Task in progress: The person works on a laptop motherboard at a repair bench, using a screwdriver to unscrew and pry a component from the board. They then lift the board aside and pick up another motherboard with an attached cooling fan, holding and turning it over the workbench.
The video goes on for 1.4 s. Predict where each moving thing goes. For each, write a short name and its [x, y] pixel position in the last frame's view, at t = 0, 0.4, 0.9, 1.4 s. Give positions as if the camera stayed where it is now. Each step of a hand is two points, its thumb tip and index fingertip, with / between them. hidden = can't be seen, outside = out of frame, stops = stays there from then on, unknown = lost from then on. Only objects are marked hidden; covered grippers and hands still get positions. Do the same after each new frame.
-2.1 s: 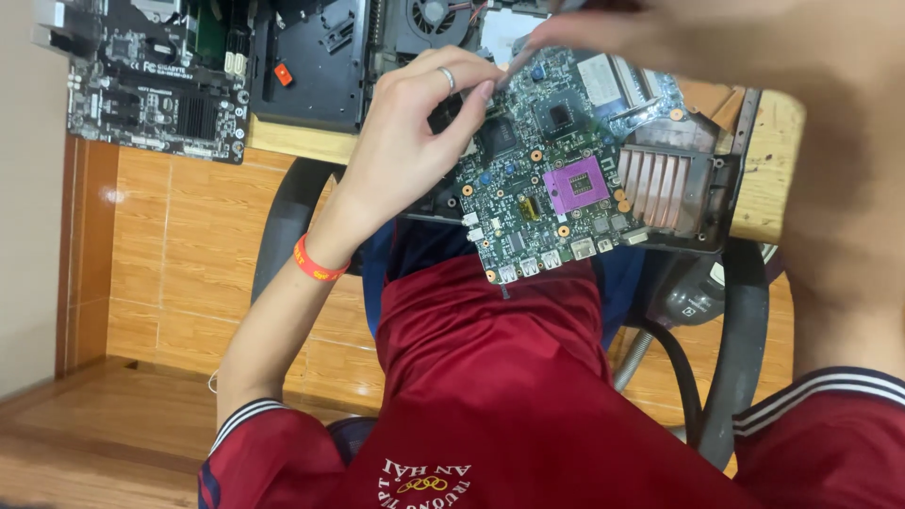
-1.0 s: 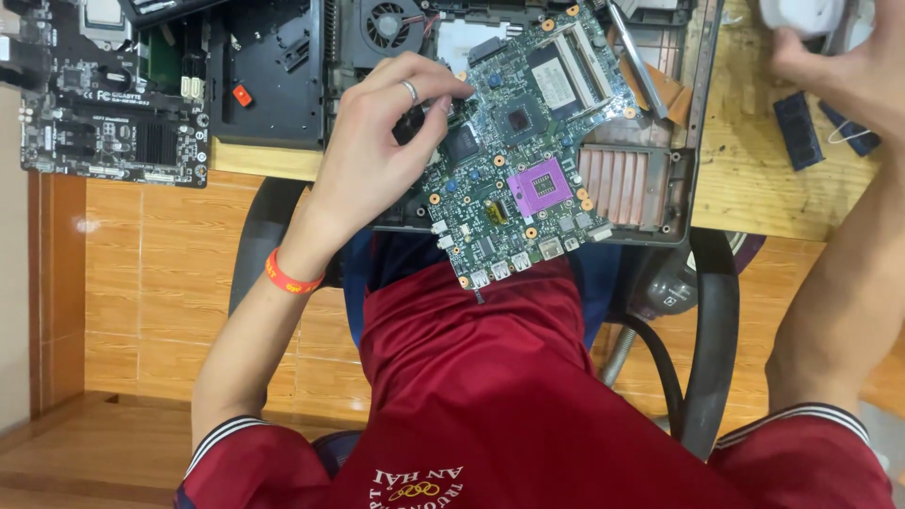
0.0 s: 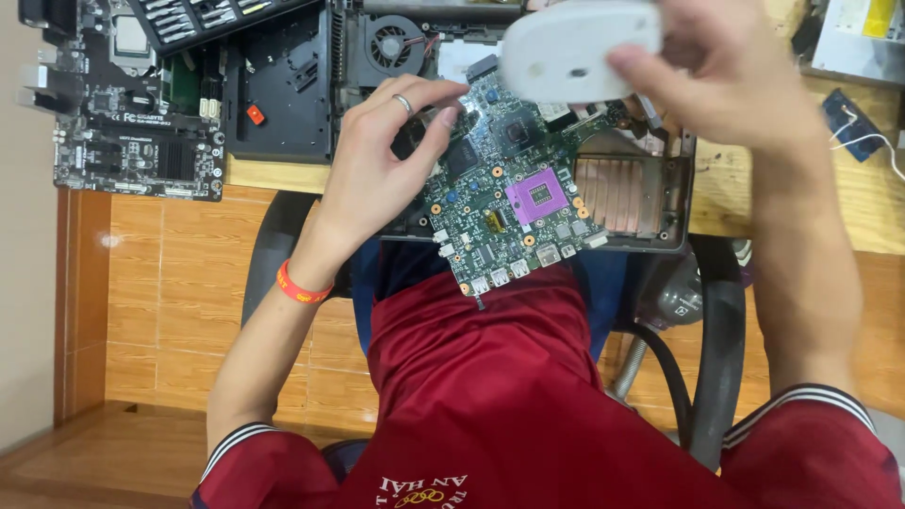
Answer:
white computer mouse: [580, 51] [516, 92] [516, 86] [588, 21]
left hand: [448, 115]/[459, 86] [470, 141]/[463, 73] [457, 127]/[462, 115] [453, 117]/[476, 123]
right hand: [620, 53]/[612, 32] [549, 87]/[522, 45] [547, 142]/[517, 31] [592, 71]/outside

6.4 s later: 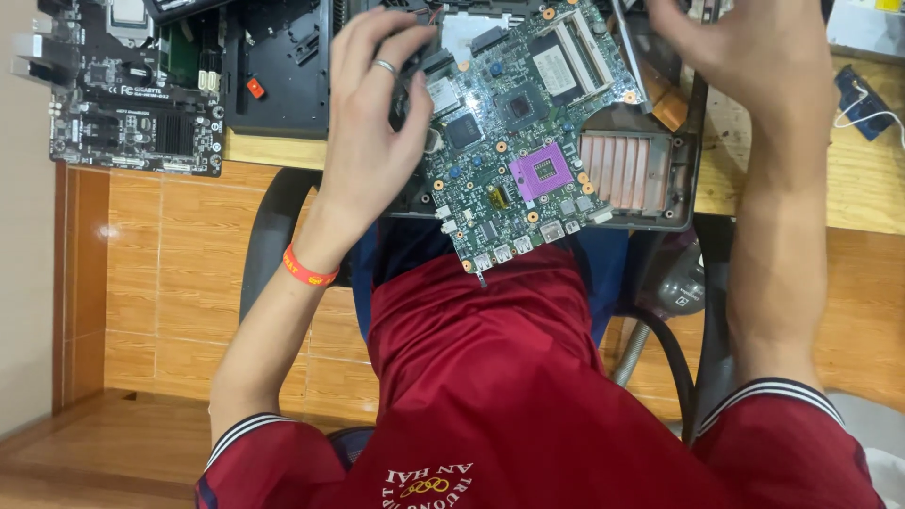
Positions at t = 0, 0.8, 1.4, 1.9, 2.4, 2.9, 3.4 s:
left hand: [422, 78]/[428, 33] [457, 111]/[454, 89] [460, 106]/[458, 90] [410, 67]/[401, 11] [425, 82]/[439, 27] [441, 85]/[437, 19] unknown

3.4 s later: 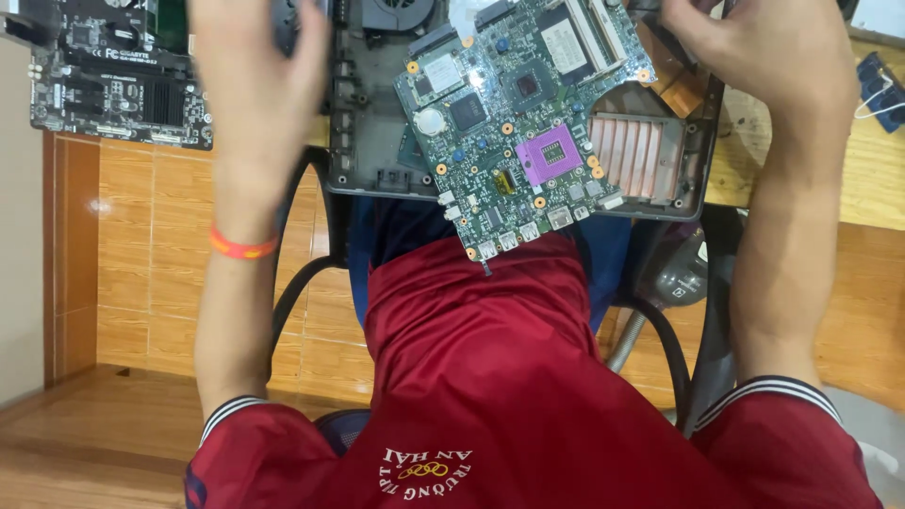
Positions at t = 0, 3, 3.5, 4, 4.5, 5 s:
silver precision screwdriver: hidden outside [641, 10] [648, 23] [646, 16] [619, 79]
round CPU cooler with black fan: hidden hidden hidden hidden [394, 62] [450, 161]
right hand: [688, 1]/outside [654, 9]/outside [643, 17]/outside [650, 15]/outside outside [558, 140]/[528, 29]

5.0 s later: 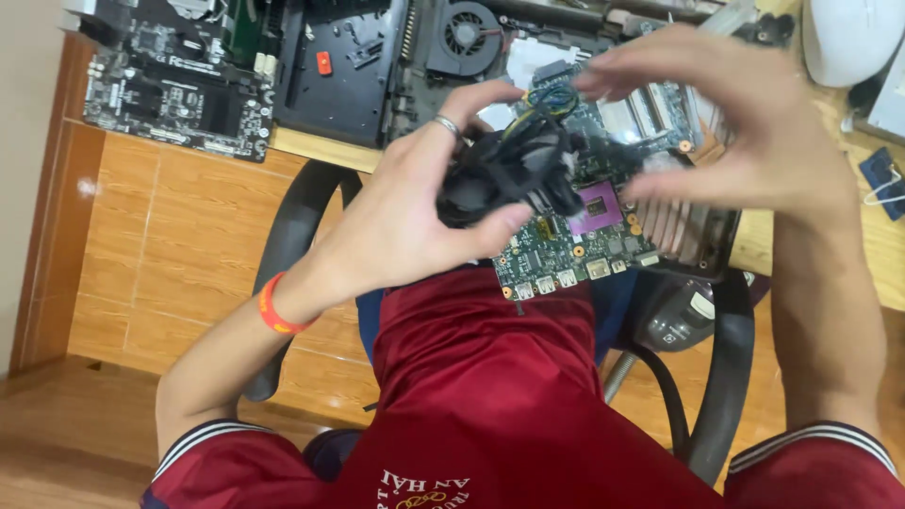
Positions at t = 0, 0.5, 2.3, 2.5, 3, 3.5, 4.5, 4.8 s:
round CPU cooler with black fan: [512, 170] [505, 174] [612, 78] [620, 69] [621, 58] [611, 59] [588, 67] [587, 65]
black Gigabyte desktop motherboard: [181, 64] [181, 64] [181, 64] [181, 64] [181, 64] [181, 64] [119, 98] [124, 102]
left hand: [518, 219]/[506, 92] [529, 228]/[469, 52] unknown
right hand: [618, 160]/[607, 50] [565, 191]/[493, 135] [630, 91]/[630, 43] [610, 95]/[636, 28] [635, 87]/[642, 24] [627, 88]/[636, 27] [614, 90]/[611, 41] [621, 88]/[609, 43]

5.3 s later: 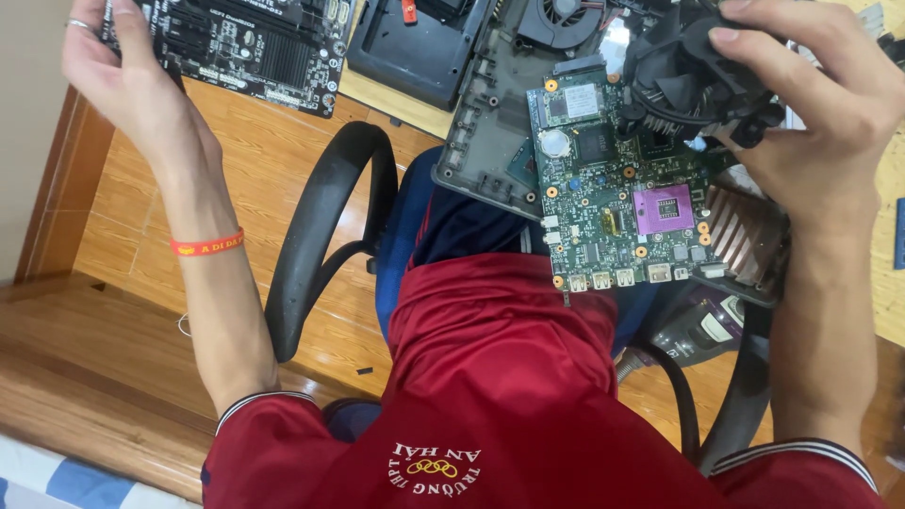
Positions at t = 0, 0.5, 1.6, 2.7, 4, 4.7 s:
round CPU cooler with black fan: [696, 73] [694, 77] [713, 71] [800, 42] [845, 18] [815, 17]
black Gigabyte desktop motherboard: [240, 31] [237, 42] [282, 81] [491, 113] [551, 101] [547, 110]
left hand: [121, 7]/outside [110, 17]/outside [113, 16]/[146, 17] [343, 21]/[377, 33] [547, 243]/[586, 216] [558, 247]/[570, 214]
right hand: [715, 109]/[731, 58] [713, 107]/[730, 58] [722, 118]/[748, 59] [762, 87]/[775, 45] [855, 48]/[844, 17] [809, 61]/[822, 32]

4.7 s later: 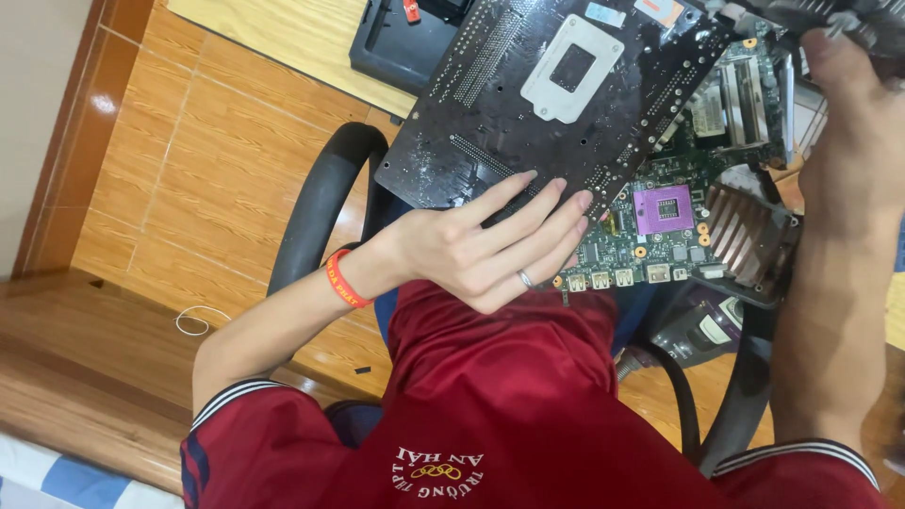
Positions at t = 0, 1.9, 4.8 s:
round CPU cooler with black fan: [827, 14] [590, 70] [577, 52]
black Gigabyte desktop motherboard: [552, 106] [511, 123] [536, 121]
right hand: [820, 60]/[833, 30] [658, 131]/[608, 17] unknown

